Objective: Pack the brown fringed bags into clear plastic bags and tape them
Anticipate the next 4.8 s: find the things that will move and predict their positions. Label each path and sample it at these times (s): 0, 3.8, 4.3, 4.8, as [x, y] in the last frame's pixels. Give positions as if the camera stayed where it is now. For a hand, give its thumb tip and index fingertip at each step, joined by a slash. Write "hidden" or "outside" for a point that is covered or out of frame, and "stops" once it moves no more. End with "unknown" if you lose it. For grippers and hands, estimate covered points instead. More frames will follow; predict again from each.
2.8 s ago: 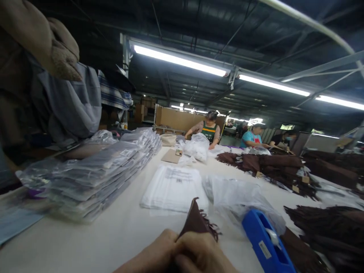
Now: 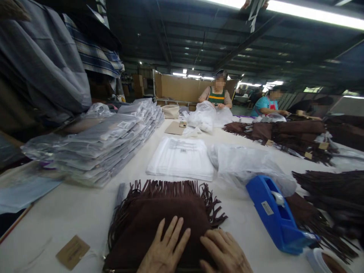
left hand: [182, 249]/[190, 231] outside [70, 253]/[92, 231] [100, 271]/[102, 261]

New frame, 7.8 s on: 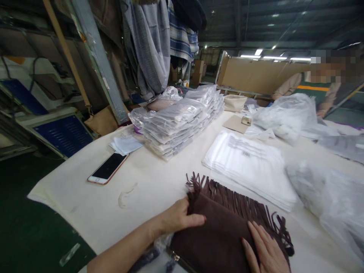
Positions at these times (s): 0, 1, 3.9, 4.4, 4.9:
brown fringed bag: [222, 231] [210, 243] [224, 242] [229, 249] [224, 252]
left hand: [205, 216]/[205, 195] [203, 184]/[202, 191] outside [136, 254]/[137, 250] outside/[139, 272]

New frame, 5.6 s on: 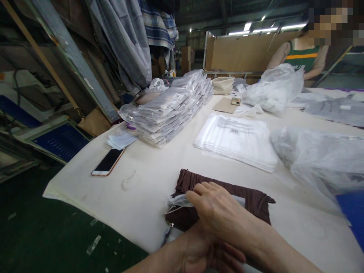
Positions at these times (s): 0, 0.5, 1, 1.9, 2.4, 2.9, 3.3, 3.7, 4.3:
brown fringed bag: [227, 206] [223, 221] [217, 214] [219, 192] stops
left hand: [227, 227]/[236, 247] [168, 222]/[172, 206] [170, 223]/[170, 200] [196, 147]/[200, 143] [216, 141]/[217, 142] [229, 146]/[232, 140] [230, 139]/[228, 142] [230, 140]/[226, 142] [215, 141]/[210, 144]
right hand: [200, 207]/[192, 209] [222, 247]/[207, 231] [236, 261]/[222, 240] [249, 152]/[242, 151] [239, 145]/[237, 148] [242, 143]/[241, 143] [242, 143]/[242, 143] [241, 143]/[242, 143] [257, 153]/[252, 157]

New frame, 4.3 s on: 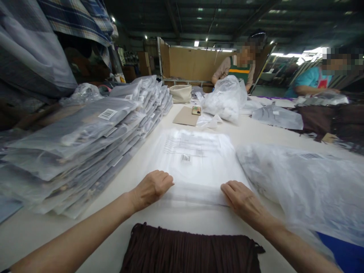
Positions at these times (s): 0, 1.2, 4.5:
brown fringed bag: [191, 255] [191, 255] outside
clear plastic bag with barcode: [192, 165] [198, 171] outside
left hand: [173, 182]/[167, 188] [145, 188]/[139, 188] outside
right hand: [229, 190]/[224, 197] [250, 209]/[253, 206] outside

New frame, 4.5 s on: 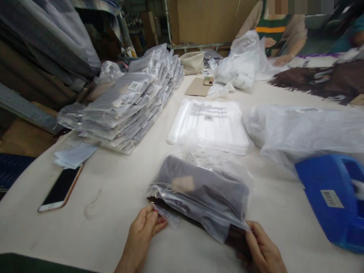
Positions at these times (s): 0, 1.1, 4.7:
brown fringed bag: [200, 197] [195, 193] [195, 184]
left hand: [160, 209]/[161, 209] [249, 263]/[244, 262] [152, 199]/[149, 195]
right hand: [246, 227]/[243, 233] [249, 231]/[249, 241] [175, 198]/[159, 186]

